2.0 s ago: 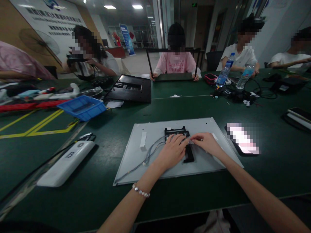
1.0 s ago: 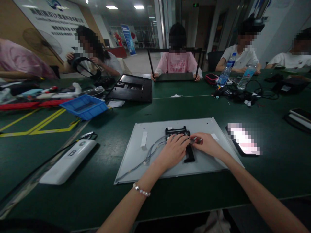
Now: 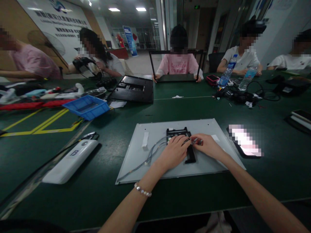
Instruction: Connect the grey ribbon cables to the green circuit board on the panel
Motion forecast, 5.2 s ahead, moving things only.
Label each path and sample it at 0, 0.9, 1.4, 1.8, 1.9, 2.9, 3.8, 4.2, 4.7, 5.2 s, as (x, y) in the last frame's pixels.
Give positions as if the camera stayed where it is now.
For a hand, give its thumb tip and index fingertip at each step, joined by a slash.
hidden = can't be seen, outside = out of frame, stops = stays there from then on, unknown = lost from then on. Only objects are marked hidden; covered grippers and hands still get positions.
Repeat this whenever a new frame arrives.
left hand: (186, 150)/(192, 144) (186, 149)/(192, 143) (187, 150)/(192, 143) (186, 149)/(193, 143) (187, 149)/(192, 142) (186, 150)/(193, 143) (187, 149)/(192, 143) (186, 150)/(192, 143) (179, 138)/(182, 130) (169, 130)/(170, 132)

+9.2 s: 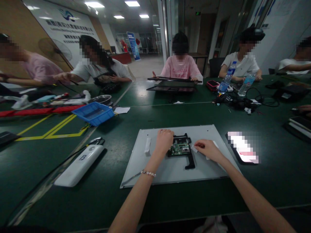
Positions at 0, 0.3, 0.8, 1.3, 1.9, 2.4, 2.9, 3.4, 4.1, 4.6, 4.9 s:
left hand: (172, 135)/(173, 137) (172, 136)/(174, 137) (172, 134)/(174, 135) (170, 133)/(173, 131) (170, 131)/(173, 131) (168, 131)/(170, 129) (175, 155)/(172, 133) (173, 157)/(172, 135) stops

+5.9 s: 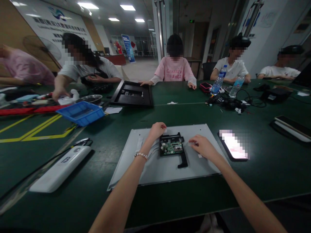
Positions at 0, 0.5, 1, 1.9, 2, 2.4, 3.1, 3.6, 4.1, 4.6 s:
white flat ribbon cable: (191, 144) (193, 144) (194, 146) (188, 144) (188, 145) (187, 146) (186, 147) (187, 144) stops
small white tape piece: (165, 129) (170, 124) (163, 130) stops
left hand: (163, 130)/(166, 129) (168, 123)/(171, 123) (160, 130)/(163, 128) (166, 154)/(166, 132) stops

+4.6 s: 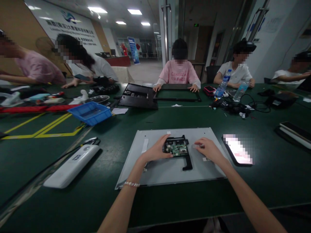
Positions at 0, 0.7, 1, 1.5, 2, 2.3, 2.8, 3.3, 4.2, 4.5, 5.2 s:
white flat ribbon cable: (195, 146) (193, 145) (196, 146) (196, 146) (196, 146) (196, 146) (191, 144) (194, 144) (209, 147) stops
small white tape piece: (169, 132) (169, 132) (169, 132) (168, 133) (191, 136) (191, 137) (191, 137) (191, 137) (189, 133) (179, 136) (178, 136)
right hand: (197, 147)/(194, 144) (196, 148)/(194, 145) (193, 141)/(190, 140) (165, 136)/(165, 130) (195, 137)/(192, 139) (195, 144)/(192, 141) (196, 148)/(192, 145) (197, 146)/(195, 143) (190, 133)/(188, 133) (181, 137)/(180, 139) (180, 138)/(179, 140)

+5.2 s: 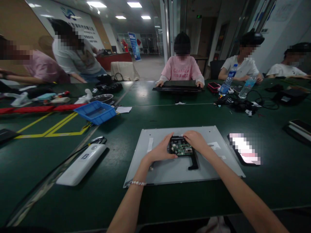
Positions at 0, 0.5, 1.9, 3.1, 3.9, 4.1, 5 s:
white flat ribbon cable: (214, 146) (214, 146) (196, 148) stops
left hand: (176, 157)/(175, 133) (175, 157)/(175, 133) (191, 156)/(195, 149) (191, 154)/(194, 146) (191, 154)/(195, 144) (185, 145)/(187, 136) (186, 144)/(193, 141)
right hand: (185, 137)/(183, 138) (196, 137)/(193, 136) (198, 148)/(195, 147) (197, 151)/(194, 146) (201, 149)/(198, 144) (200, 149)/(198, 145) (199, 147)/(197, 146)

